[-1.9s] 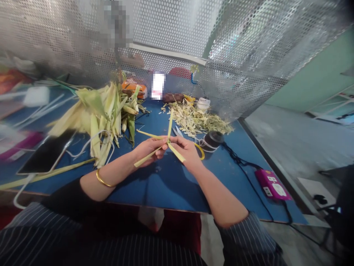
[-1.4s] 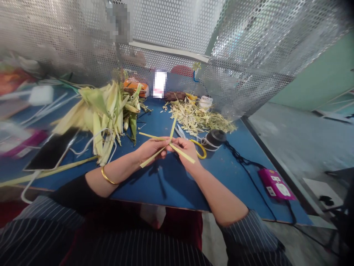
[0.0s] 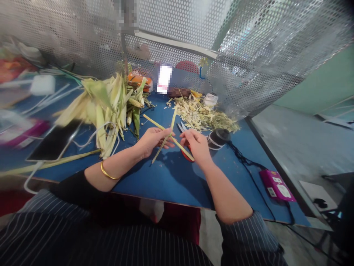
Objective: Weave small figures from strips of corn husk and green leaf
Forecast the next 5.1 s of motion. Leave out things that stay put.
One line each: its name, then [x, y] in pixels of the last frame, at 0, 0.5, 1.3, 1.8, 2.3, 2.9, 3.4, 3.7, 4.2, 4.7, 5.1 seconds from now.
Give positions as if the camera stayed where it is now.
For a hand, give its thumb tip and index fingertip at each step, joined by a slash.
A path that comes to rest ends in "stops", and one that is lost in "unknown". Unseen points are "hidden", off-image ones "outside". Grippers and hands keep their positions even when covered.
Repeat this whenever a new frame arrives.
woven corn husk strips: [170, 135] [169, 136] [168, 140] [171, 139] [172, 142] [175, 152] [171, 141] [171, 137] [170, 136] [174, 139] [168, 134]
left hand: [174, 130]/[175, 137] [174, 137]/[174, 138] [174, 142]/[174, 140] [177, 140]/[178, 138] [178, 140]/[176, 146] [182, 150]/[180, 157] [173, 140]/[175, 144] [171, 139]/[174, 139] [174, 139]/[175, 140] [178, 141]/[180, 139] [172, 134]/[171, 134]
right hand: [185, 132]/[181, 138] [169, 148]/[175, 154] [177, 137]/[178, 140] [182, 134]/[181, 136] [189, 130]/[188, 133] [178, 137]/[177, 139] [177, 143]/[176, 144] [179, 141]/[177, 143] [166, 152]/[161, 152] [179, 137]/[180, 138] [176, 139]/[175, 141]

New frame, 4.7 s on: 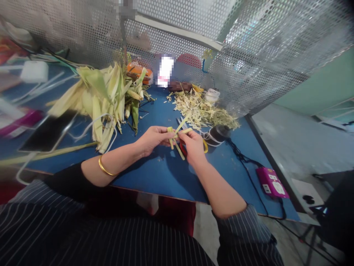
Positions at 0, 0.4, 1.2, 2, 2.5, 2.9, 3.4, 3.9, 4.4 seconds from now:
woven corn husk strips: [174, 134] [167, 128] [175, 137] [171, 131] [171, 132] [172, 134] [173, 138] [177, 146] [180, 148]
left hand: [177, 135]/[180, 134] [171, 128]/[170, 128] [178, 138]/[178, 142] [175, 133]/[173, 130] [173, 134]/[169, 130] [173, 134]/[170, 132] [174, 139]/[173, 139] [178, 150]/[178, 149] [183, 146]/[179, 153]
right hand: [179, 132]/[180, 133] [176, 134]/[175, 136] [180, 131]/[182, 139] [178, 134]/[181, 133] [185, 127]/[181, 129] [178, 137]/[180, 141] [174, 137]/[178, 131] [179, 133]/[182, 137] [185, 128]/[187, 133]

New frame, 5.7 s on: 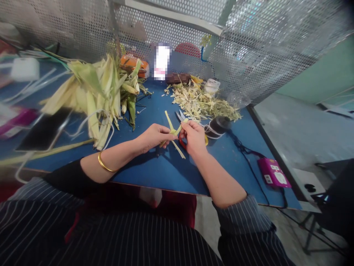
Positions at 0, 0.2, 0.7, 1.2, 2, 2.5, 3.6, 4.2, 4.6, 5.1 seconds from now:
woven corn husk strips: [174, 133] [173, 131] [166, 119] [165, 118] [166, 121] [166, 121] [170, 132] [174, 139] [173, 141] [173, 138]
left hand: [177, 137]/[169, 144] [177, 136]/[169, 142] [172, 123]/[166, 129] [170, 120]/[169, 122] [172, 124]/[170, 127] [170, 122]/[168, 124] [176, 134]/[173, 138] [178, 138]/[174, 146] [176, 142]/[171, 150] [177, 139]/[174, 147]
right hand: [181, 122]/[185, 130] [184, 121]/[184, 128] [162, 133]/[161, 141] [165, 138]/[165, 144] [171, 129]/[172, 136] [170, 129]/[170, 139] [179, 122]/[179, 126] [178, 122]/[177, 127] [176, 124]/[176, 127] [175, 125]/[174, 130]

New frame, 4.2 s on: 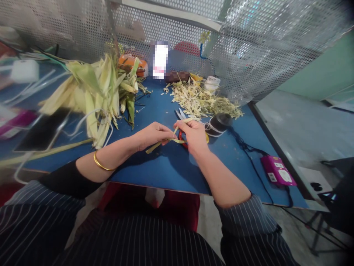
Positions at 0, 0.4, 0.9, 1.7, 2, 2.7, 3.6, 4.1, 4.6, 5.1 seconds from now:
woven corn husk strips: [173, 137] [172, 140] [172, 136] [168, 117] [165, 113] [169, 119] [166, 120] [163, 121] [170, 131] [171, 132]
left hand: [177, 136]/[174, 144] [176, 140]/[170, 148] [176, 137]/[173, 146] [171, 120]/[170, 121] [164, 112]/[171, 113] [172, 122]/[174, 121] [170, 121]/[168, 122] [168, 117]/[169, 124] [175, 131]/[174, 135] [176, 132]/[176, 137]
right hand: [177, 120]/[176, 125] [176, 122]/[175, 125] [174, 123]/[173, 128] [169, 128]/[174, 138] [176, 126]/[175, 123] [166, 132]/[170, 140] [170, 128]/[174, 137] [179, 118]/[171, 129] [177, 122]/[178, 127] [180, 119]/[180, 123]

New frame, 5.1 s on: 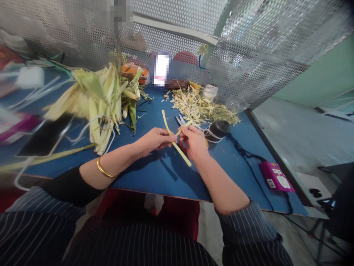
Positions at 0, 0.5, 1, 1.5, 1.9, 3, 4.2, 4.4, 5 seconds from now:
woven corn husk strips: [173, 138] [173, 138] [167, 122] [169, 125] [167, 128] [166, 127] [168, 130] [168, 130] [172, 127]
left hand: [178, 138]/[177, 143] [177, 137]/[177, 142] [170, 125]/[173, 123] [173, 129]/[174, 122] [170, 130]/[171, 124] [172, 128]/[170, 130] [170, 131]/[171, 128] [170, 131]/[171, 128] [167, 118]/[171, 124]
right hand: [181, 126]/[181, 130] [180, 127]/[179, 132] [194, 119]/[191, 121] [167, 136]/[165, 137] [166, 139]/[172, 145] [176, 129]/[177, 133] [173, 134]/[173, 139] [174, 134]/[173, 139] [183, 128]/[178, 130]

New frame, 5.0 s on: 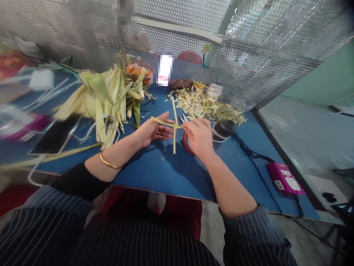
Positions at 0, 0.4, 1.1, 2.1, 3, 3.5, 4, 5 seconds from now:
left hand: [171, 117]/[175, 123] [176, 132]/[178, 131] [176, 129]/[176, 133] [176, 130]/[176, 134] [176, 130]/[177, 130] [177, 132]/[180, 128] [172, 126]/[171, 123] [177, 134]/[178, 132]
right hand: [186, 127]/[181, 129] [180, 131]/[177, 133] [179, 132]/[180, 136] [176, 136]/[174, 138] [175, 136]/[172, 136] [180, 130]/[181, 133] [180, 132]/[178, 130] [177, 132]/[180, 137]

